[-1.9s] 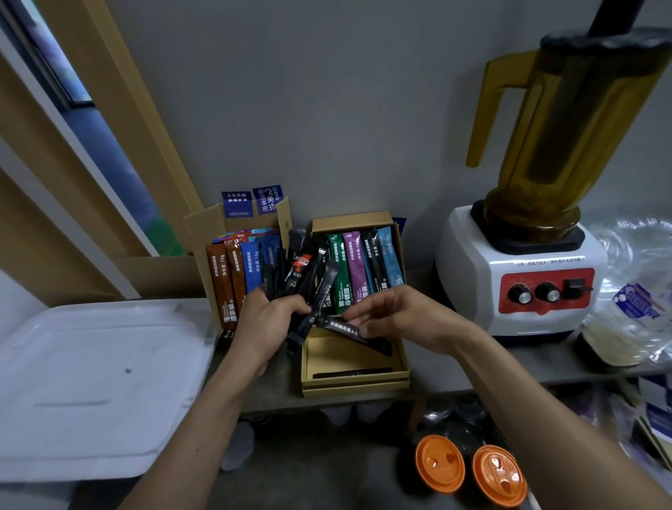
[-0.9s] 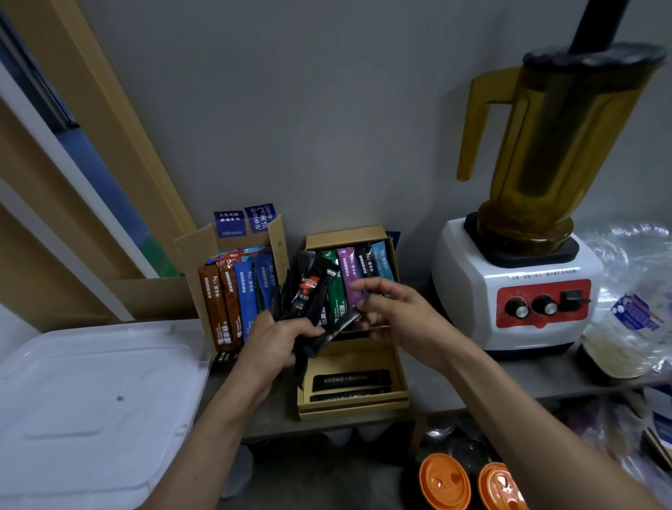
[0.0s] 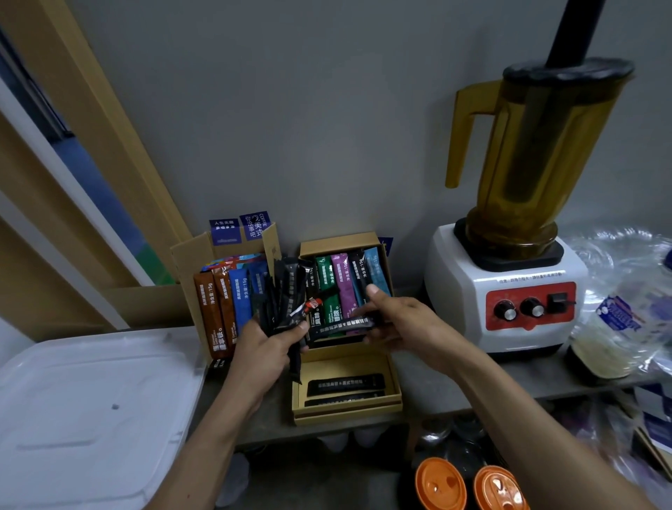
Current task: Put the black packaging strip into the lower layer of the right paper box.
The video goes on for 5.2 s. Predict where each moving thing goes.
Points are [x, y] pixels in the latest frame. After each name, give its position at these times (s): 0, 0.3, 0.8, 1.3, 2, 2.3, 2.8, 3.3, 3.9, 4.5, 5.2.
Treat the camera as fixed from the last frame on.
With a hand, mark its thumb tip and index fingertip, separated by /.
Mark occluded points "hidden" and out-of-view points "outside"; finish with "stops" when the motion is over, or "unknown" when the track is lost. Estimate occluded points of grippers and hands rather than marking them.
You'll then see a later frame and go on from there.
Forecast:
bunch of black stick packets: [284, 301] [284, 304] [282, 303] [292, 309] [289, 301] [292, 306] [289, 305] [297, 307] stops
black stick packet: [344, 327] [364, 307] [340, 377] [338, 372] [338, 372] [338, 372] [338, 372] hidden hidden hidden hidden
black stick packet with red logo: [304, 310] [302, 306] [291, 312] [340, 307] [347, 324] [347, 358] [335, 367] [336, 374] stops
black stick packet: hidden hidden hidden hidden hidden hidden hidden [329, 307] [344, 322] [339, 357] hidden
left hand: [304, 323]/[303, 316] [303, 326]/[308, 326] [298, 334]/[300, 335] [312, 340]/[315, 341] [314, 320]/[302, 312] [316, 320]/[308, 320] [314, 318]/[305, 320] [320, 321]/[314, 318] [316, 323]/[306, 317] [316, 321]/[309, 318] [324, 313]/[315, 305]
right hand: [367, 293]/[357, 318] [370, 295]/[364, 287] [334, 359]/[326, 355] [360, 291]/[358, 294] [370, 318]/[366, 307] [359, 353]/[365, 346] [344, 368]/[339, 363] [347, 326]/[347, 326] [366, 320]/[369, 307] [353, 345]/[350, 333] [336, 352]/[350, 346]

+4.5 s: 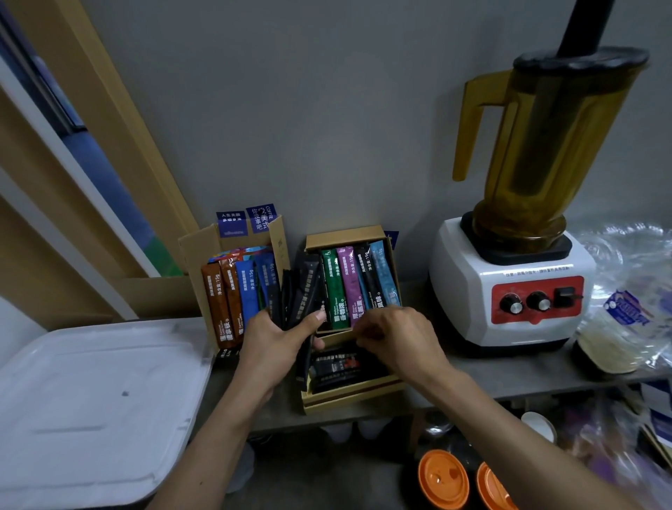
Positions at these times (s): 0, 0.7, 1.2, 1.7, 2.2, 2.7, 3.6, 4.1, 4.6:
bunch of black stick packets: [298, 295] [303, 293] [287, 284] [276, 292] [312, 311] [313, 309] [290, 287] [282, 292] [304, 304]
black stick packet: hidden [324, 334] [338, 315] [350, 323] [345, 381] [345, 381] [345, 381] [345, 381] hidden
black stick packet: hidden hidden hidden hidden [337, 320] [352, 328] [351, 318] [350, 320] [338, 357]
left hand: [321, 312]/[314, 310] [330, 305]/[321, 297] [325, 294]/[320, 291] [306, 305]/[294, 303] [338, 338]/[328, 328] [339, 335]/[331, 330] [321, 300]/[316, 305] [308, 308]/[298, 306] [325, 321]/[314, 320]
right hand: [358, 336]/[355, 325] [342, 342]/[355, 337] [354, 337]/[353, 338] [373, 323]/[366, 319] [372, 308]/[366, 298] [380, 312]/[375, 295] [360, 336]/[361, 319] [372, 325]/[367, 315] [350, 353]/[345, 344]

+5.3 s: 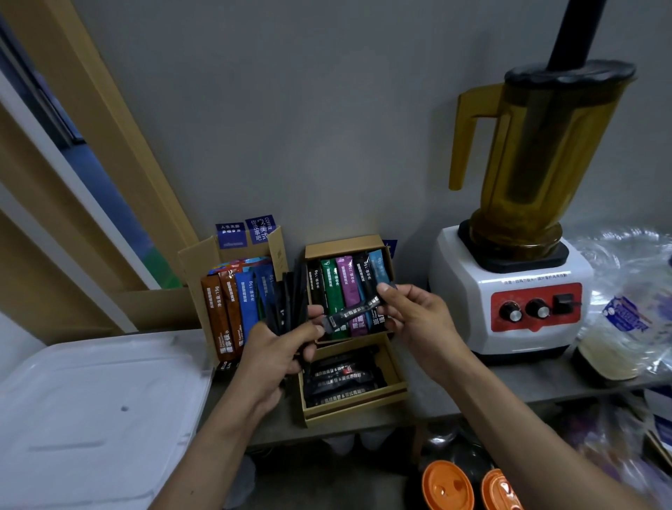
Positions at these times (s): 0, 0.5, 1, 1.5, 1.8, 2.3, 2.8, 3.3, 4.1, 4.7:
bunch of black stick packets: [292, 305] [298, 301] [284, 301] [303, 310] [312, 309] [305, 310] [290, 309] [290, 316] [294, 318] [313, 333]
black stick packet: [353, 312] [365, 304] [338, 363] [340, 367] [340, 367] [340, 367] hidden hidden hidden hidden
black stick packet: hidden hidden hidden hidden [350, 316] [344, 305] [339, 362] hidden hidden hidden
black stick packet: hidden hidden hidden hidden hidden hidden hidden [333, 316] [346, 374] [345, 380]
left hand: [320, 327]/[322, 313] [329, 319]/[323, 312] [306, 315]/[311, 316] [332, 329]/[319, 311] [335, 325]/[334, 323] [337, 331]/[330, 320] [310, 309]/[311, 323] [319, 334]/[315, 326] [322, 331]/[311, 330] [339, 345]/[337, 342]
right hand: [381, 287]/[380, 294] [366, 303]/[361, 296] [348, 353]/[350, 347] [359, 298]/[353, 297] [370, 285]/[362, 294] [350, 312]/[348, 315] [340, 344]/[335, 342] [356, 310]/[355, 299] [365, 347]/[362, 346] [354, 318]/[351, 311]

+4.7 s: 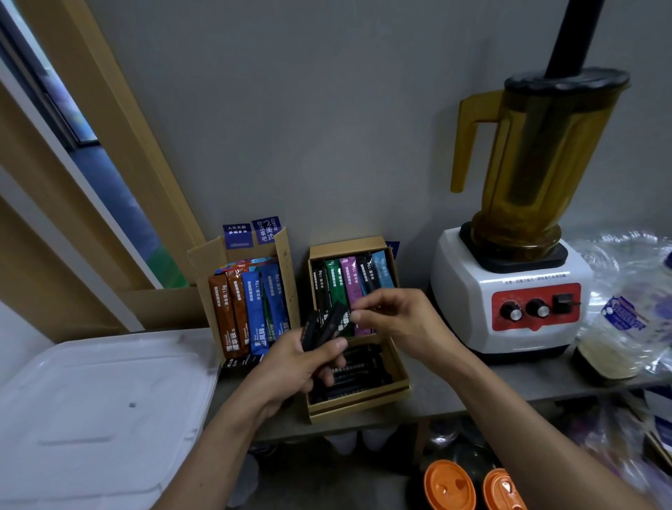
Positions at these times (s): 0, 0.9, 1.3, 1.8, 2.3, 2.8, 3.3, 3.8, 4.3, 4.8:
bunch of black stick packets: [318, 330] [301, 317] [308, 321] [309, 319] [293, 319] [295, 322] [299, 318] [314, 326] [304, 327] [296, 318]
black stick packet: [331, 326] [346, 341] [344, 365] hidden hidden hidden hidden hidden hidden hidden
black stick packet: hidden hidden hidden [351, 331] [352, 333] [346, 342] [341, 367] hidden hidden hidden
black stick packet with red logo: hidden hidden hidden hidden hidden hidden hidden [349, 338] [349, 324] [342, 334]
black stick packet: hidden hidden hidden hidden hidden hidden hidden [324, 320] [322, 320] [314, 306]
left hand: [344, 342]/[342, 340] [326, 323]/[318, 320] [317, 329]/[321, 341] [326, 325]/[328, 331] [319, 340]/[319, 323] [325, 344]/[315, 333] [315, 318]/[311, 317] [345, 340]/[338, 333] [317, 312]/[323, 321] [306, 311]/[310, 320]
right hand: [359, 316]/[356, 309] [365, 341]/[363, 337] [363, 326]/[359, 315] [383, 309]/[380, 302] [381, 318]/[374, 316] [369, 336]/[364, 332] [359, 366]/[351, 363] [369, 319]/[365, 317] [380, 306]/[376, 305] [370, 326]/[368, 324]

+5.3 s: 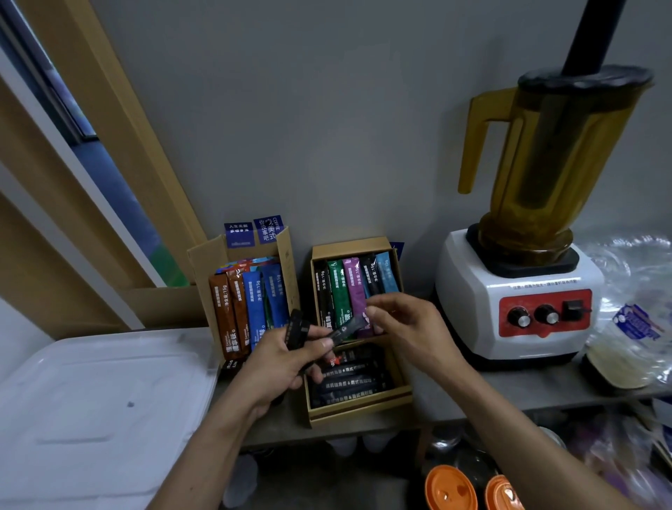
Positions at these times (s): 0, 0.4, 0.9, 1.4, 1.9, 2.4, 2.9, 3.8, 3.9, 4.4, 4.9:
bunch of black stick packets: [296, 332] [288, 327] [282, 324] [291, 332] [314, 336] hidden hidden hidden hidden hidden hidden
black stick packet: [338, 335] [346, 323] [351, 327] [346, 373] hidden hidden hidden hidden hidden hidden hidden
black stick packet: hidden hidden hidden hidden [333, 340] [340, 345] [343, 358] hidden hidden hidden hidden
black stick packet: hidden hidden hidden hidden hidden [299, 337] [297, 341] [344, 328] [352, 314] [344, 342] [345, 357]
left hand: [329, 341]/[332, 330] [318, 326]/[324, 326] [317, 331]/[318, 321] [315, 322]/[314, 324] [348, 349]/[348, 348] [327, 343]/[331, 345] [312, 330]/[309, 332] [322, 345]/[324, 327] [328, 337]/[325, 330] [332, 332]/[335, 325] [332, 369]/[330, 357]
right hand: [370, 314]/[367, 308] [383, 310]/[374, 309] [387, 301]/[374, 300] [356, 346]/[356, 340] [351, 331]/[347, 324] [362, 330]/[357, 318] [359, 346]/[356, 337] [375, 305]/[372, 303] [360, 312]/[360, 305] [364, 342]/[363, 329] [368, 360]/[365, 350]

